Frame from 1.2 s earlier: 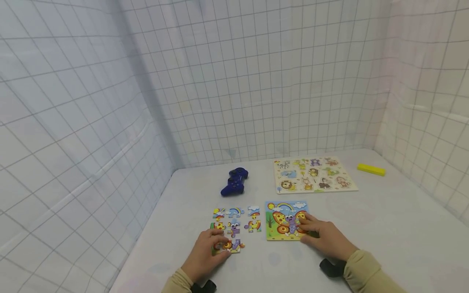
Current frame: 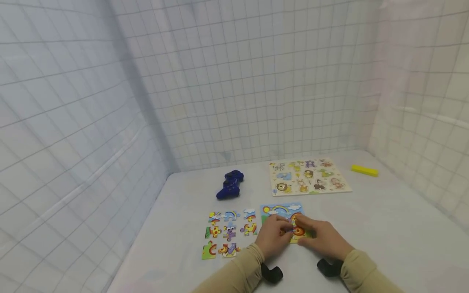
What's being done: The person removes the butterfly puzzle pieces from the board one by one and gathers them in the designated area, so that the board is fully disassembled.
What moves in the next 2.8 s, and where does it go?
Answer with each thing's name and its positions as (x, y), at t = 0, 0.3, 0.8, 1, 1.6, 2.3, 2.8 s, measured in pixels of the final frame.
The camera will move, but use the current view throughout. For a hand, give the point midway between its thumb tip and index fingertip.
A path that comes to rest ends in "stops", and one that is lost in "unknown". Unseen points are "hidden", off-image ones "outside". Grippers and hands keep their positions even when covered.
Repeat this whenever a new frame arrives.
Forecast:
corner puzzle piece with orange wing: (298, 235) (298, 235) (299, 233) (299, 233) (297, 232) (245, 238) (250, 247)
left hand: (285, 230) (287, 229) (287, 230) (287, 230) (285, 228) (233, 234) (240, 243)

